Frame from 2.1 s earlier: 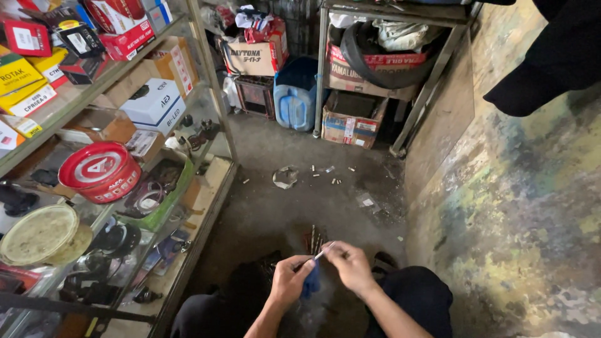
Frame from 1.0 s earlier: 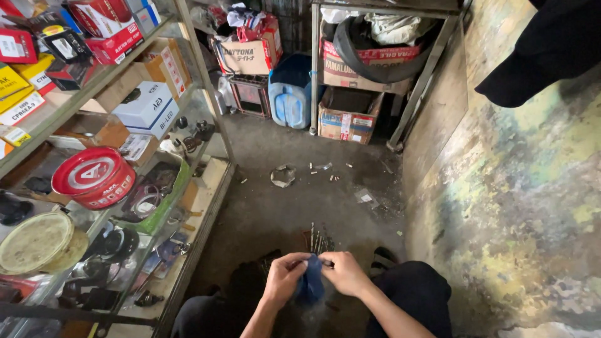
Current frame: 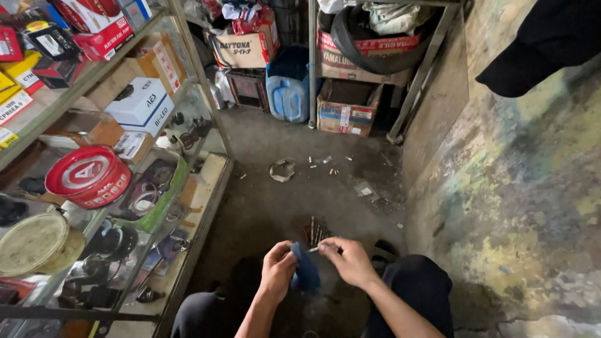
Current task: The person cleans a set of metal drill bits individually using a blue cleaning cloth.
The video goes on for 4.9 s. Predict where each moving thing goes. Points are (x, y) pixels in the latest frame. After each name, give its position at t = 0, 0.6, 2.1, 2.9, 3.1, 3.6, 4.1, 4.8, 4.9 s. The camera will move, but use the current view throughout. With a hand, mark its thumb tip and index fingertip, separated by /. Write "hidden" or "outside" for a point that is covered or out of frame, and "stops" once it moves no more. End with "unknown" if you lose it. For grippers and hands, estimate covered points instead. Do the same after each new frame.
blue cleaning cloth: (304, 269) (320, 270) (317, 260) (316, 259) (316, 259) (318, 263) (322, 264) (318, 258) (323, 257)
metal drill bit: (317, 248) (324, 250) (324, 243) (323, 243) (324, 241) (327, 241) (326, 246) (332, 236) (337, 234)
left hand: (295, 252)/(294, 246) (316, 266)/(313, 254) (315, 251)/(318, 243) (312, 247)/(315, 243) (311, 247)/(315, 243) (311, 250)/(314, 244) (317, 259)/(319, 251) (317, 248)/(318, 244) (317, 252)/(319, 244)
right hand: (321, 246)/(319, 245) (321, 254)/(321, 249) (326, 244)/(326, 243) (326, 238)/(331, 240) (329, 237)/(329, 237) (330, 236)/(329, 235) (326, 242)/(326, 241) (336, 230)/(336, 233) (342, 226)/(341, 233)

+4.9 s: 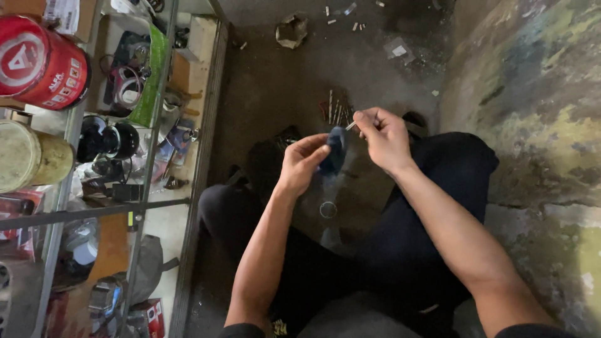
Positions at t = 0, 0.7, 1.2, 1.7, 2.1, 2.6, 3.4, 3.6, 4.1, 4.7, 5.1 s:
blue cleaning cloth: (334, 152) (316, 142) (330, 152) (335, 158) (336, 165) (335, 154) (331, 150) (330, 162) (332, 146) (339, 158) (341, 145)
metal drill bit: (351, 125) (338, 127) (341, 130) (334, 139) (337, 137) (337, 138) (345, 133) (349, 130) stops
left hand: (327, 147)/(330, 137) (308, 138)/(309, 129) (318, 144)/(321, 134) (334, 155)/(331, 147) (327, 149)/(328, 145) (331, 153)/(331, 146) (334, 152)/(334, 150) (324, 148)/(326, 148) (321, 141)/(324, 136) (334, 151)/(330, 136) (336, 155)/(332, 131)
right hand: (358, 115)/(356, 123) (351, 120)/(349, 120) (347, 125)/(346, 126) (338, 136)/(342, 134) (339, 135)/(342, 133) (339, 138)/(342, 135) (349, 123)/(352, 123) (355, 121)/(355, 121) (353, 119)/(352, 125) (349, 120)/(353, 126) (348, 123)/(352, 129)

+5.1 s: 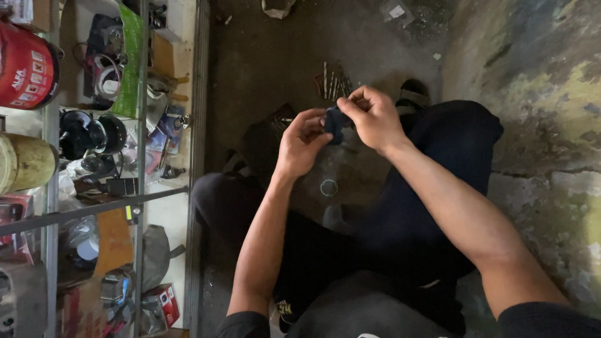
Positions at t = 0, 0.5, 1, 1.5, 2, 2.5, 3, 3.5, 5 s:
blue cleaning cloth: (334, 126) (332, 139) (326, 133) (327, 143) (328, 136) (324, 128) (331, 136) (296, 120) (322, 133)
metal drill bit: (338, 107) (334, 112) (330, 117) (327, 122) (328, 121) (329, 120) (330, 119) (325, 99) (329, 115)
left hand: (331, 137)/(325, 111) (330, 142)/(320, 107) (332, 140)/(320, 107) (329, 143)/(318, 108) (331, 136)/(323, 108) (315, 126)/(309, 100) (321, 127)/(320, 125) (279, 115)/(285, 106) (319, 124)/(322, 111)
right hand: (340, 101)/(345, 108) (333, 114)/(344, 114) (333, 116)/(334, 115) (332, 121)/(336, 121) (336, 111)/(338, 114) (340, 100)/(339, 109) (330, 115)/(335, 118) (343, 105)/(341, 105) (324, 130)/(331, 112)

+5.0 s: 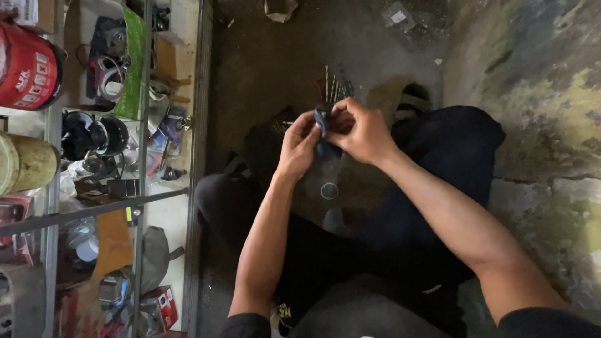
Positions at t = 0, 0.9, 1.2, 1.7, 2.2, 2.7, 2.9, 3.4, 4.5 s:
blue cleaning cloth: (323, 134) (306, 115) (312, 93) (307, 116) (279, 99) (304, 102) (301, 107) (293, 107) (308, 123)
metal drill bit: (331, 116) (345, 83) (330, 85) (315, 99) (296, 122) (306, 124) (307, 122) (307, 117) hidden
left hand: (320, 126)/(324, 113) (263, 117)/(291, 96) (287, 108)/(311, 89) (312, 114)/(318, 116) (262, 105)/(267, 94) (290, 108)/(298, 104) (291, 114)/(286, 100) (290, 107)/(292, 101) (305, 115)/(313, 105)
right hand: (325, 132)/(332, 114) (369, 80)/(365, 82) (355, 89)/(351, 93) (327, 112)/(326, 101) (306, 133)/(306, 126) (312, 122)/(305, 123) (308, 125)/(312, 121) (313, 121)/(313, 115) (324, 114)/(326, 98)

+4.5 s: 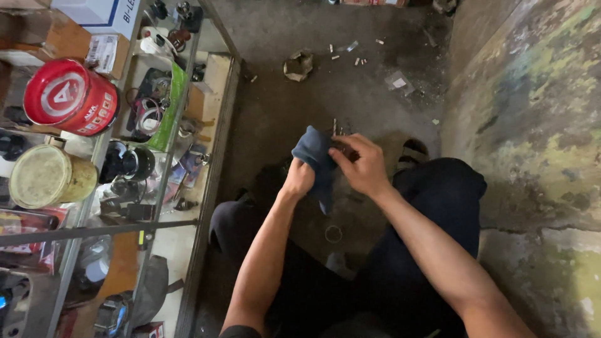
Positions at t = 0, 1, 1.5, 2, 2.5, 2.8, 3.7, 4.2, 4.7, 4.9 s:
blue cleaning cloth: (316, 160) (310, 152) (263, 145) (254, 140) (249, 140) (245, 141) (248, 152) (265, 130) (291, 124) (316, 134)
metal drill bit: hidden (357, 137) (359, 158) (357, 141) stops
metal drill bit: hidden hidden hidden hidden hidden hidden (314, 162) (308, 124) (317, 98) (323, 113)
left hand: (315, 153)/(322, 144) (328, 162)/(333, 152) (253, 155)/(260, 142) (237, 147)/(243, 133) (227, 149)/(235, 134) (221, 151)/(231, 138) (224, 164)/(233, 152) (249, 139)/(255, 127) (287, 118)/(295, 111) (312, 127)/(318, 119)
right hand: (332, 151)/(334, 137) (367, 129)/(366, 130) (362, 165)/(362, 170) (366, 171)/(375, 174) (359, 180)/(372, 175) (323, 180)/(332, 167) (313, 172)/(317, 169) (314, 132)/(315, 133) (329, 117)/(323, 103) (335, 129)/(328, 117)

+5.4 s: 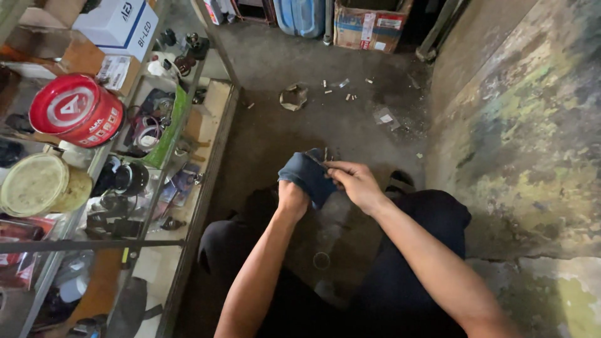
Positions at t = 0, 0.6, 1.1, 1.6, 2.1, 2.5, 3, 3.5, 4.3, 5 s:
blue cleaning cloth: (308, 176) (299, 175) (306, 165) (305, 171) (300, 171) (303, 167) (294, 168) (310, 171) (298, 167) (302, 164)
metal drill bit: (317, 161) (323, 172) (320, 169) (321, 171) (321, 173) (321, 175) (315, 179) (325, 177) (318, 175) (313, 174)
left hand: (305, 163)/(311, 155) (307, 172)/(313, 168) (317, 165)/(325, 158) (305, 167)/(309, 164) (304, 173)/(307, 166) (303, 171)/(298, 163) (298, 170)/(304, 164) (311, 182)/(310, 181) (295, 172)/(296, 164) (284, 164)/(295, 153)
right hand: (333, 171)/(324, 165) (327, 177)/(322, 174) (324, 170)/(320, 178) (322, 178)/(323, 173) (327, 174)/(323, 172) (321, 180)/(323, 172) (319, 181)/(316, 179) (326, 181)/(328, 171) (317, 170)/(316, 188) (321, 178)/(321, 177)

